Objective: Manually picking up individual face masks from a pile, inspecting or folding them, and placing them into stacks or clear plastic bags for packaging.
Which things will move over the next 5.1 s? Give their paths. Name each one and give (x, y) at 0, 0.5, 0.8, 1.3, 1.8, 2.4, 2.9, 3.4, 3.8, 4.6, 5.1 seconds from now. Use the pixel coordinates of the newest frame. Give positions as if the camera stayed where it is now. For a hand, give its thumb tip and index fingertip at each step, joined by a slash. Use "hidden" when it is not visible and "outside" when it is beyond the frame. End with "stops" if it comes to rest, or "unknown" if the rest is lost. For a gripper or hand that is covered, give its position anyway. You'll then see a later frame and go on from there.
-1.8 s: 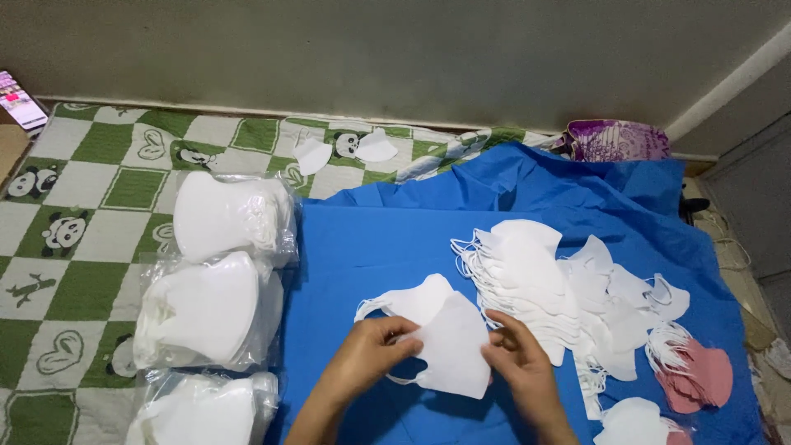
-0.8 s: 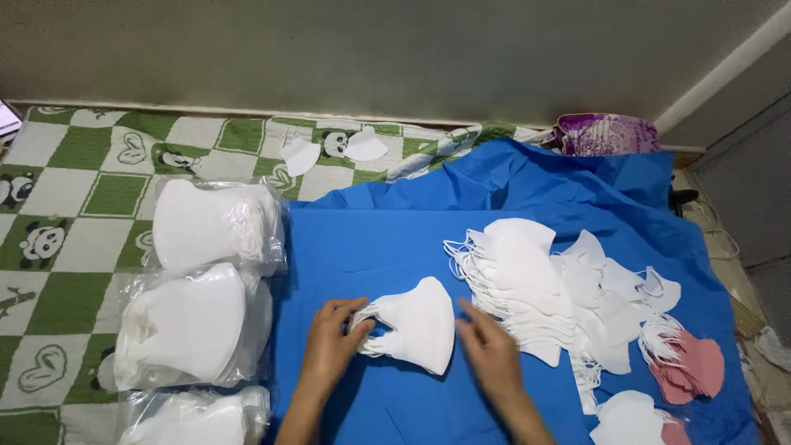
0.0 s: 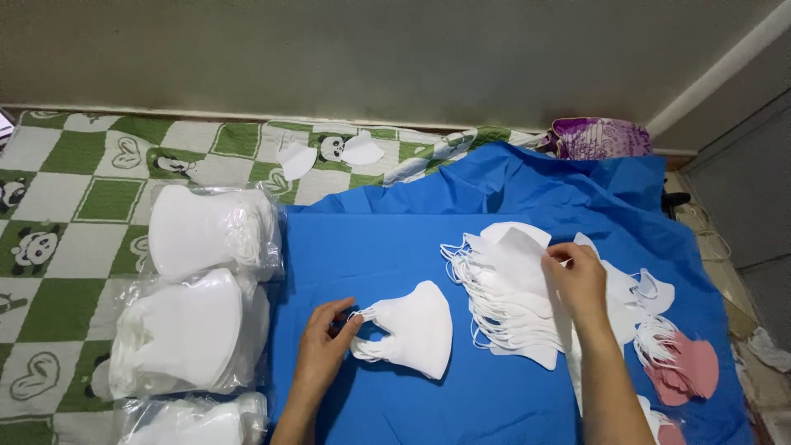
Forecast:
white face mask: (517, 265) (491, 359) (455, 350) (410, 331) (416, 325) stops
white face mask: hidden hidden (519, 274) (519, 274) (519, 274) (519, 274) (519, 274) (519, 274) (522, 280) (513, 280) (522, 337)
left hand: (360, 320)/(354, 305) (426, 332)/(429, 302) (401, 350)/(407, 335) (366, 324)/(366, 307) (362, 331)/(360, 310) (370, 321)/(347, 303) (371, 322)/(349, 302) (372, 324)/(350, 305) (372, 324)/(349, 304) (371, 325)/(350, 305) (392, 329)/(381, 290)
right hand: (548, 263)/(548, 256) (537, 353)/(537, 337) (499, 353)/(495, 336) (445, 333)/(442, 316) (445, 334)/(443, 314) (523, 282)/(544, 261) (524, 280)/(543, 256) (530, 273)/(541, 257) (555, 266)/(554, 261) (535, 278)/(542, 267) (554, 345)/(545, 351)

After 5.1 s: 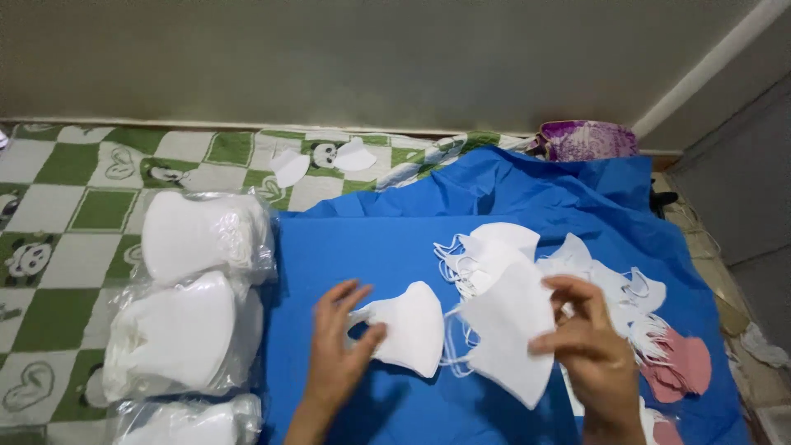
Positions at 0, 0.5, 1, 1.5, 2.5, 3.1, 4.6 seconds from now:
white face mask: (510, 331) (436, 345) (407, 330) hidden hidden hidden hidden
stack of white face masks: (407, 331) (407, 331) (407, 331) (409, 334) (412, 387) (412, 388) (413, 382)
left hand: (387, 330)/(375, 292) (385, 336)/(387, 316) (362, 328)/(360, 304) (416, 337)/(390, 291) (423, 406)/(403, 341) (413, 399)/(410, 353) (426, 400)/(408, 363)
right hand: (545, 342)/(537, 348) (474, 353)/(462, 345) (434, 341)/(435, 316) (422, 352)/(452, 309) (421, 418)/(457, 339) (413, 417)/(432, 353) (467, 382)/(442, 346)

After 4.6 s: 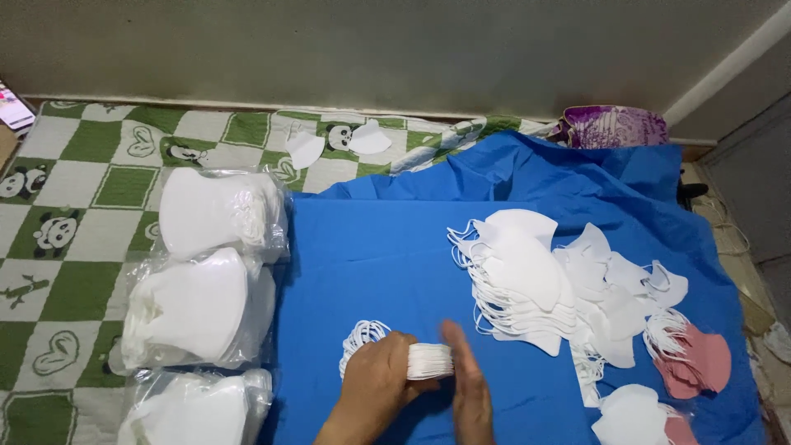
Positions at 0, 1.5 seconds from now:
left hand: (435, 383)/(417, 346) (415, 400)/(399, 358)
right hand: (476, 367)/(452, 331) (447, 370)/(443, 346)

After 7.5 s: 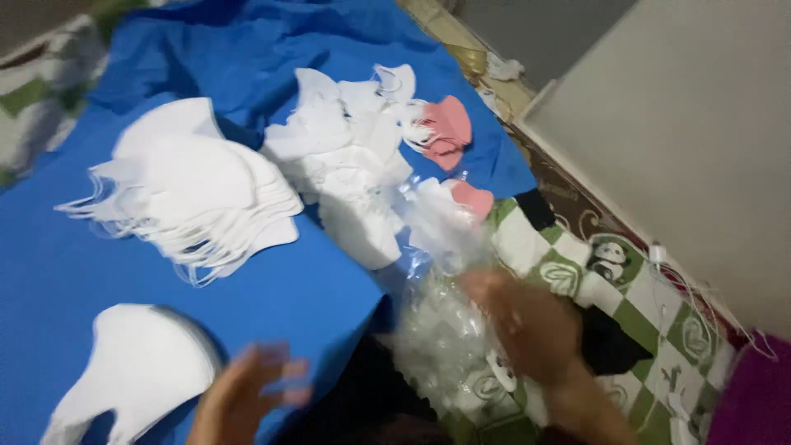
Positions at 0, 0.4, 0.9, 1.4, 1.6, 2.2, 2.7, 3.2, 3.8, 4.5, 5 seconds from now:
stack of white face masks: (142, 368) (142, 368) (142, 368) (142, 368) (142, 368) (142, 368) (142, 368) (142, 368) (142, 368) (197, 382) (195, 396)
clear plastic bag: (445, 278) (166, 367) (140, 287) (130, 277) (126, 280) (124, 280) (120, 279) (125, 279) (141, 285) stops
left hand: (255, 397)/(237, 333) (143, 411)/(61, 368) (173, 355)/(135, 334) (140, 355)/(135, 353) (140, 351)/(133, 348) (135, 356)/(139, 339) (140, 365)/(148, 340) (133, 375)/(140, 351) (157, 368)/(145, 356) (251, 342)/(224, 336) (254, 353)/(229, 351)
right hand: (477, 312)/(460, 300) (288, 393)/(268, 404) (237, 314)/(213, 311) (222, 305)/(219, 296) (210, 298)/(210, 293) (213, 288)/(214, 280) (215, 297)/(191, 298) (249, 287)/(211, 285) (259, 330)/(264, 290) (260, 338)/(264, 299) (265, 344)/(269, 306)

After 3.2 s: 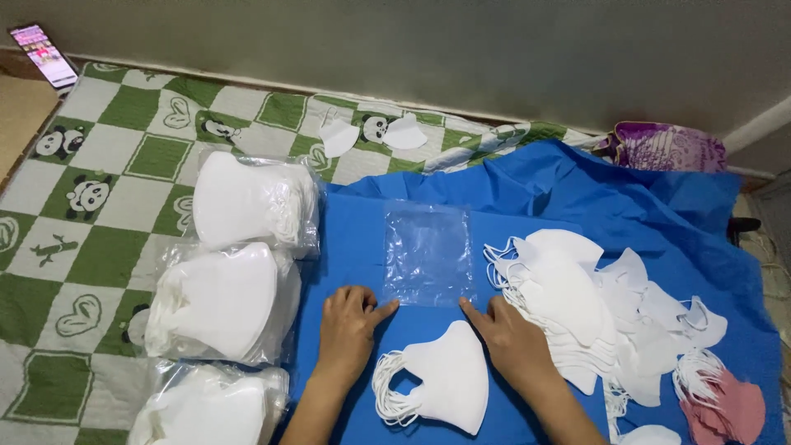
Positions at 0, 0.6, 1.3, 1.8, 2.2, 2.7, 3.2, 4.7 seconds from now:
stack of white face masks: (447, 378) (447, 378) (452, 378) (456, 391) (447, 397) (429, 363) (424, 362) (426, 329)
clear plastic bag: (428, 253) (432, 265) (432, 265) (432, 265) (429, 264) (406, 274) (408, 274) (417, 264)
left hand: (379, 316)/(395, 305) (408, 331)/(405, 315) (446, 363)/(427, 337) (453, 377)/(439, 358) (429, 320)/(437, 304) (399, 337)/(409, 312) (395, 328)/(402, 309) (394, 316)/(398, 294)
right hand: (485, 326)/(462, 301) (469, 363)/(485, 335) (460, 368)/(478, 340) (461, 376)/(475, 347) (470, 393)/(479, 365) (444, 355)/(448, 327) (435, 352)/(446, 327) (446, 316)/(450, 296)

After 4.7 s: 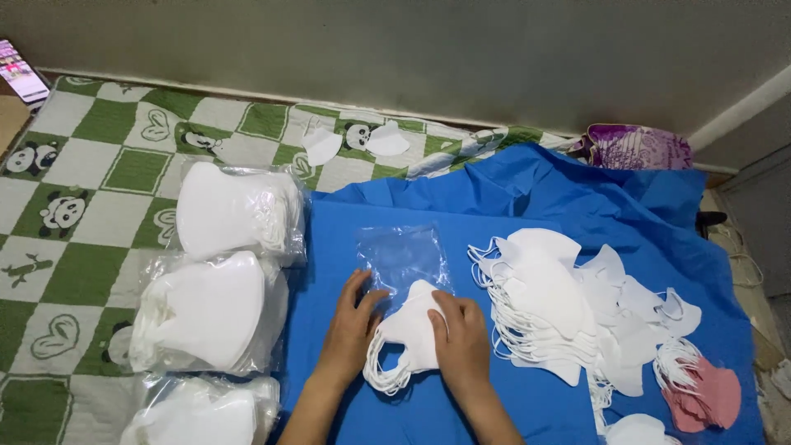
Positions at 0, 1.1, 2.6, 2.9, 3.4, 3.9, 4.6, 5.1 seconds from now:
stack of white face masks: (414, 329) (417, 313) (413, 291) (409, 292) (410, 292) (412, 293) (415, 284) (417, 282)
clear plastic bag: (403, 266) (402, 262) (390, 251) (387, 250) (386, 251) (389, 250) (394, 244) (395, 244)
left hand: (381, 319)/(385, 297) (376, 320)/(375, 303) (378, 327)/(389, 307) (371, 323)/(377, 315) (419, 336)/(406, 287) (409, 329)/(401, 284) (414, 324)/(403, 272) (418, 315)/(403, 271)
right hand: (433, 316)/(436, 296) (409, 356)/(392, 312) (398, 329)/(393, 283) (408, 333)/(406, 287) (413, 337)/(408, 294) (439, 342)/(461, 289) (457, 352)/(452, 328) (428, 350)/(428, 324)

